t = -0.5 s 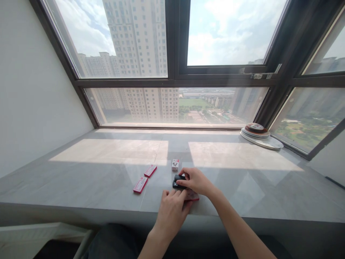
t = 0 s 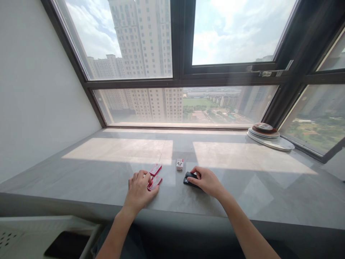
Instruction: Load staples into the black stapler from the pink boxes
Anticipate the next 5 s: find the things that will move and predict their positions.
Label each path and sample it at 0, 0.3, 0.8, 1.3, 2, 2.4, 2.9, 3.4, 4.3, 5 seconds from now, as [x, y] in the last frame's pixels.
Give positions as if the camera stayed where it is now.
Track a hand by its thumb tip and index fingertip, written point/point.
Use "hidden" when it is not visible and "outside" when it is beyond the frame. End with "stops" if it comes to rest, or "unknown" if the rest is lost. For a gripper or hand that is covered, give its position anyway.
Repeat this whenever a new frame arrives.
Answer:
black stapler: [191, 180] [192, 179] [197, 184] [175, 179] [149, 174] stops
pink staple box: [155, 183] [160, 184] hidden hidden [142, 180] stops
pink staple box: [156, 170] [159, 169] [174, 164] hidden hidden [140, 168] stops
small white patterned box: [180, 164] [180, 164] [180, 165] [151, 171] [144, 167] stops
left hand: [156, 185]/[152, 184] [162, 186]/[163, 168] [183, 176]/[187, 168] [151, 181]/[155, 173] [136, 173]/[142, 169] [174, 186]/[180, 179] [186, 185]/[185, 173] unknown

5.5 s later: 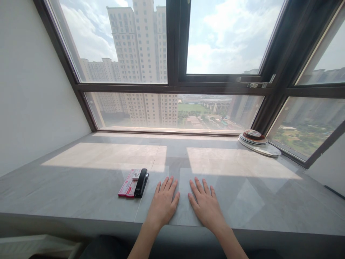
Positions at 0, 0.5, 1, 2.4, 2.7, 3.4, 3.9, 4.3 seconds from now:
black stapler: [141, 183] [141, 183] [141, 183] [177, 184] [188, 184] stops
pink staple box: [132, 189] [132, 189] [132, 189] [132, 189] [132, 189] [159, 204] [194, 201] [181, 203]

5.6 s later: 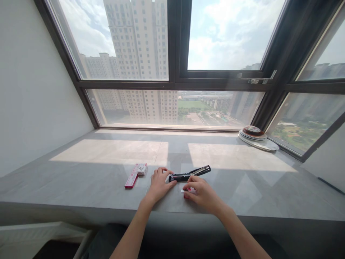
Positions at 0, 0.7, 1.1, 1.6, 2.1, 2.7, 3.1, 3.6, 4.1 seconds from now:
black stapler: [190, 175] [193, 180] [193, 181] [191, 179] [180, 180] [199, 178] [187, 184] stops
pink staple box: [190, 194] [189, 193] [189, 193] [189, 193] [189, 193] [182, 188] [180, 189] [180, 193] [180, 193]
pink staple box: [130, 181] [130, 181] [130, 181] [130, 181] [130, 181] [130, 181] [130, 181] [140, 187] [180, 187]
left hand: [176, 182]/[173, 175] [179, 188]/[177, 181] [179, 188]/[177, 181] [179, 188]/[177, 181] [178, 188]/[176, 182] [176, 196]/[190, 185] [182, 200]/[182, 178] [145, 189]/[140, 178] [184, 200]/[185, 182]
right hand: [185, 192]/[184, 190] [182, 181]/[184, 180] [182, 178]/[187, 186] [203, 171]/[200, 171] [184, 183]/[184, 180] [197, 174]/[196, 173] [186, 181]/[183, 178] [187, 181]/[189, 174] [187, 180]/[187, 175]

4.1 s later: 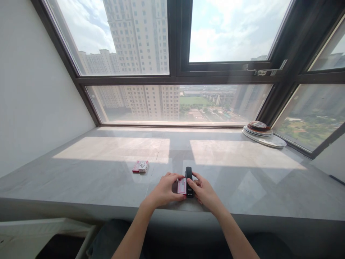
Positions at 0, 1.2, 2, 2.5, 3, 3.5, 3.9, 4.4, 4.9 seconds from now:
black stapler: [189, 182] [189, 183] [189, 182] [189, 181] [221, 174] [264, 174] stops
pink staple box: [182, 193] [182, 193] [182, 193] [182, 194] [218, 186] [264, 186] [259, 182] stops
pink staple box: [182, 186] [182, 189] [182, 189] [182, 192] [218, 184] [263, 183] [259, 180] stops
pink staple box: [136, 167] [150, 189] [182, 184] [182, 183] [217, 178] [262, 178] stops
small white patterned box: [143, 167] [143, 167] [146, 167] [181, 172] [209, 167] [250, 166] stops
left hand: [186, 200]/[187, 180] [154, 197]/[150, 176] [145, 161]/[142, 160] [179, 170]/[180, 174] [211, 167]/[209, 167] [254, 164]/[246, 164] [237, 170]/[225, 162] [168, 182]/[169, 170] [169, 181]/[169, 169]
right hand: [189, 179]/[189, 173] [189, 179]/[189, 174] [191, 184]/[195, 175] [185, 198]/[185, 183] [221, 190]/[217, 181] [265, 188]/[263, 184] [278, 182]/[284, 167] [201, 180]/[202, 169] [200, 180]/[201, 169]

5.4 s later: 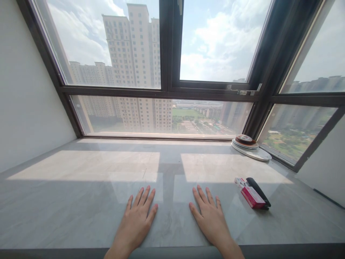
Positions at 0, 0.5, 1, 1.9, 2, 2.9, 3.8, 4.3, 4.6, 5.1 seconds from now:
black stapler: [259, 193] [259, 193] [259, 193] [259, 193] [259, 193] [259, 193] [259, 193] [259, 193] [252, 184] [227, 191]
pink staple box: [252, 203] [252, 203] [252, 203] [252, 203] [252, 203] [252, 203] [252, 203] [252, 203] [239, 202] [221, 202]
pink staple box: [252, 200] [252, 200] [252, 200] [252, 200] [252, 200] [252, 200] [252, 200] [252, 200] [240, 199] [221, 198]
pink staple box: [254, 196] [254, 196] [254, 196] [254, 196] [254, 196] [254, 196] [254, 196] [254, 196] [250, 198] [220, 192]
small white patterned box: [241, 183] [241, 183] [241, 183] [241, 183] [241, 183] [241, 183] [241, 183] [241, 183] [241, 183] [216, 181]
left hand: [156, 207]/[156, 190] [155, 212]/[154, 194] [159, 201]/[158, 186] [161, 186]/[158, 176] [161, 184]/[158, 175] [157, 196]/[149, 184] [151, 194]/[149, 183] [159, 200]/[150, 186] [163, 207]/[156, 190] [164, 207]/[157, 190]
right hand: [192, 205]/[194, 189] [202, 214]/[202, 197] [194, 202]/[197, 188] unknown

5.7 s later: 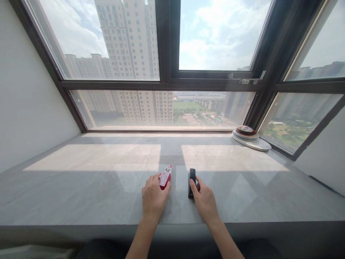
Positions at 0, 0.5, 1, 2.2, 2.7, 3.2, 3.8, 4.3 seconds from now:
pink staple box: [164, 186] [163, 184] [163, 184] [163, 184] [186, 198] [173, 201] [172, 201] [180, 200]
pink staple box: [164, 183] [140, 177] stops
pink staple box: [164, 178] [133, 175] [125, 195] [126, 190] stops
left hand: [168, 181]/[163, 174] [137, 176]/[133, 174] [154, 181]/[152, 178] [175, 211]/[175, 192] [175, 208]/[173, 200] [172, 208]/[172, 197] [171, 208]/[172, 196] [164, 206]/[165, 196]
right hand: [194, 180]/[192, 179] [194, 181]/[194, 180] [192, 182]/[194, 180] [211, 176]/[206, 182] [192, 192]/[194, 200] [175, 183]/[175, 187] [168, 183]/[169, 185] [185, 194]/[185, 199]

